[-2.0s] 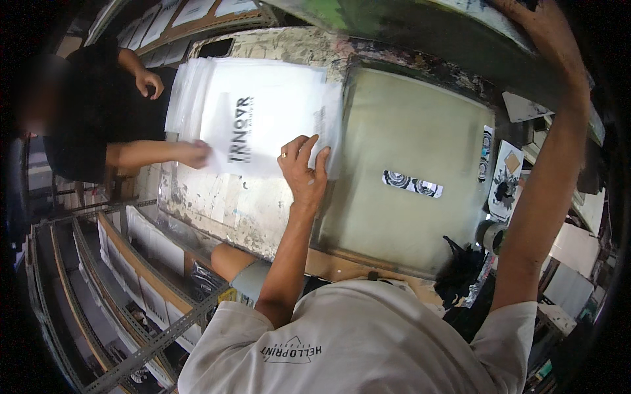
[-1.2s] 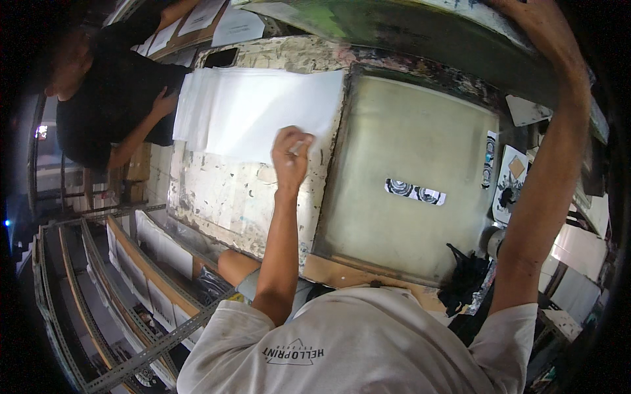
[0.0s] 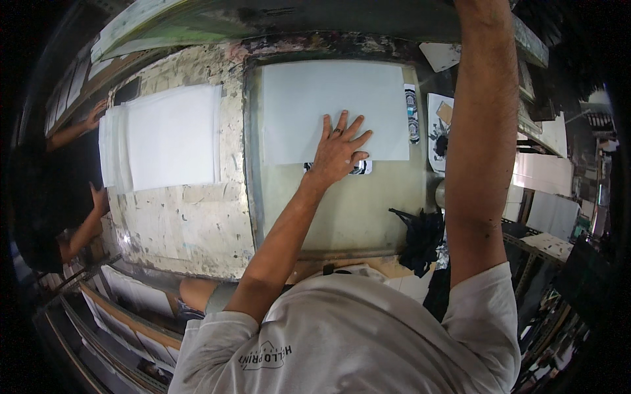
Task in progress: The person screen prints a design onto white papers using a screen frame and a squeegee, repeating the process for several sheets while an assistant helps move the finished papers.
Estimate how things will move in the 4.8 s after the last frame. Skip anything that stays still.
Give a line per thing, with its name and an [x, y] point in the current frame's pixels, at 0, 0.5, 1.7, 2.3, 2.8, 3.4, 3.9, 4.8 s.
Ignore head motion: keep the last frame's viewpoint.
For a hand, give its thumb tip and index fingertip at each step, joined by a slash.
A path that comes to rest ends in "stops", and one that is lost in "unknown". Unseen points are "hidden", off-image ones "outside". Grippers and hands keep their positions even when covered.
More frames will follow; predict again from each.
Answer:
paint-stained screen printing frame: [315, 18] [302, 94] [307, 111] [315, 102] [309, 20] [309, 7] [317, 2] outside
dark ink-stained squeegee: hidden [307, 92] [331, 34] [350, 155] outside outside outside outside
white paper sheet: [335, 110] [310, 162] [310, 162] [310, 162] [310, 162] [325, 110] [209, 149] [79, 86]
left hand: [366, 156]/[371, 133] [205, 150]/[172, 136] [262, 202]/[223, 187] [235, 190]/[195, 177] [259, 146]/[244, 145] [261, 143]/[263, 149] [162, 205]/[160, 207] [189, 149]/[187, 147]
right hand: outside [340, 110]/[331, 68] [330, 40]/[316, 18] [343, 163]/[324, 131] outside outside outside outside

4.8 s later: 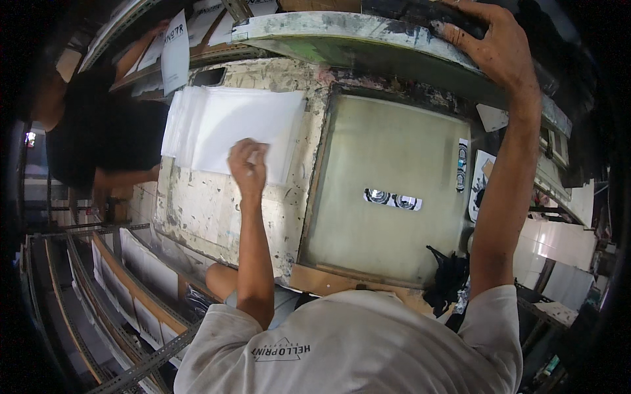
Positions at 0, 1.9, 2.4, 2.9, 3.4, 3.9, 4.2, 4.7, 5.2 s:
paint-stained screen printing frame: [404, 49] [389, 115] [384, 142] [380, 146] [382, 144] stops
dark ink-stained squeegee: [429, 15] [414, 103] [411, 101] [403, 156] [399, 193] [410, 104] [405, 84] stops
white paper sheet: [246, 133] [404, 174] hidden hidden hidden hidden hidden hidden hidden
left hand: [264, 148]/[263, 145] [284, 147]/[254, 125] [316, 209]/[284, 186] [316, 210]/[285, 187] [318, 208]/[285, 184] [316, 213]/[283, 189] [315, 215]/[279, 191] [309, 211]/[272, 190] [309, 211]/[271, 190]
right hand: [441, 30]/[455, 12] [423, 132]/[434, 90] [408, 103]/[405, 91] [398, 160]/[392, 146] [391, 195]/[385, 169] [404, 116]/[398, 87] [400, 94]/[396, 64] [512, 110]/[538, 126] [496, 113]/[509, 95]

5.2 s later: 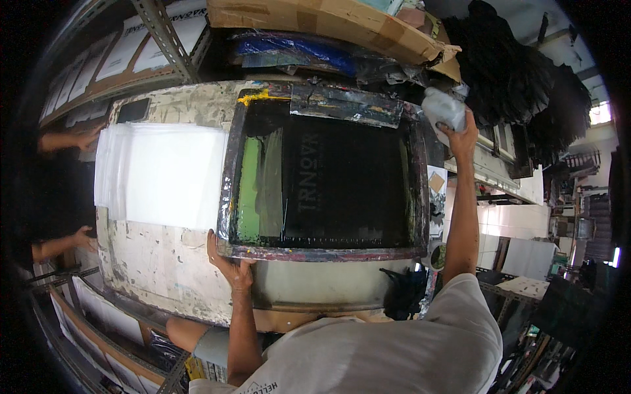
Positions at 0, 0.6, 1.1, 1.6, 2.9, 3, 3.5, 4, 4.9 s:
paint-stained screen printing frame: [325, 175] [324, 172] [324, 174] hidden [332, 176] [333, 177] [330, 177] [337, 165] [323, 89]
translucent plastic squeeze bottle: [444, 108] [423, 139] [414, 137] [421, 140] [432, 131] [441, 123] hidden hidden hidden
right hand: [442, 125]/[456, 106] [421, 146]/[407, 119] [411, 141]/[398, 116] [415, 144]/[402, 118] [433, 144]/[444, 122] [438, 137]/[453, 122] [444, 121]/[465, 126] [403, 242]/[400, 202] [466, 160]/[461, 118]

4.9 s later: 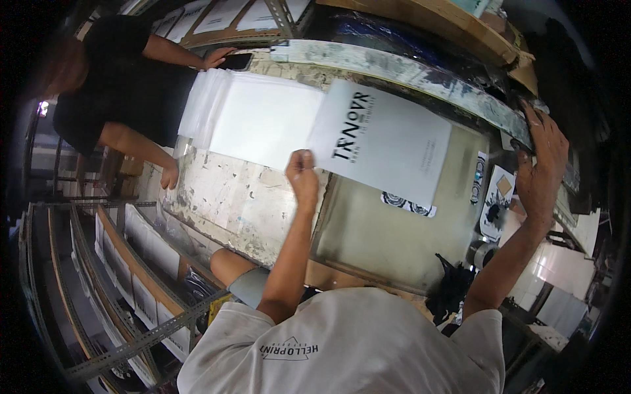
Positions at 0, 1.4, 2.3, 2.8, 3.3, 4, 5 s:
paint-stained screen printing frame: [414, 74] [411, 73] [459, 98] [449, 101] [410, 144] [401, 146] [399, 144]
dark ink-stained squeegee: [436, 89] [436, 89] [436, 89] [436, 89] [436, 89] [423, 87] [439, 104]
white paper sheet: [380, 140] [165, 102] hidden hidden hidden hidden hidden
white paper sheet: hidden [272, 120] [417, 154] [420, 157] hidden hidden hidden
left hand: [308, 152]/[311, 157] [299, 144]/[295, 140] [431, 195]/[439, 176] [426, 197]/[434, 176] [311, 188]/[290, 162] [333, 206]/[300, 179] [335, 207]/[301, 179]
right hand: [529, 149]/[524, 105] [525, 142]/[530, 106] [514, 140]/[517, 100] [509, 146]/[513, 106] [449, 224]/[455, 182] [421, 90]/[415, 74] [443, 112]/[434, 97]

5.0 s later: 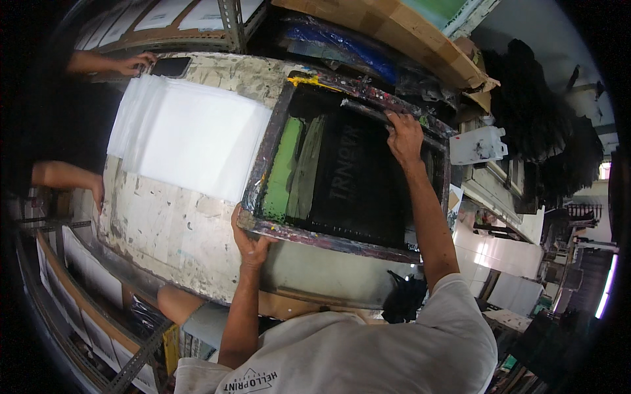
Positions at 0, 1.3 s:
dark ink-stained squeegee: [392, 123] [377, 216]
right hand: [395, 130]/[387, 115] [375, 218]/[366, 201]

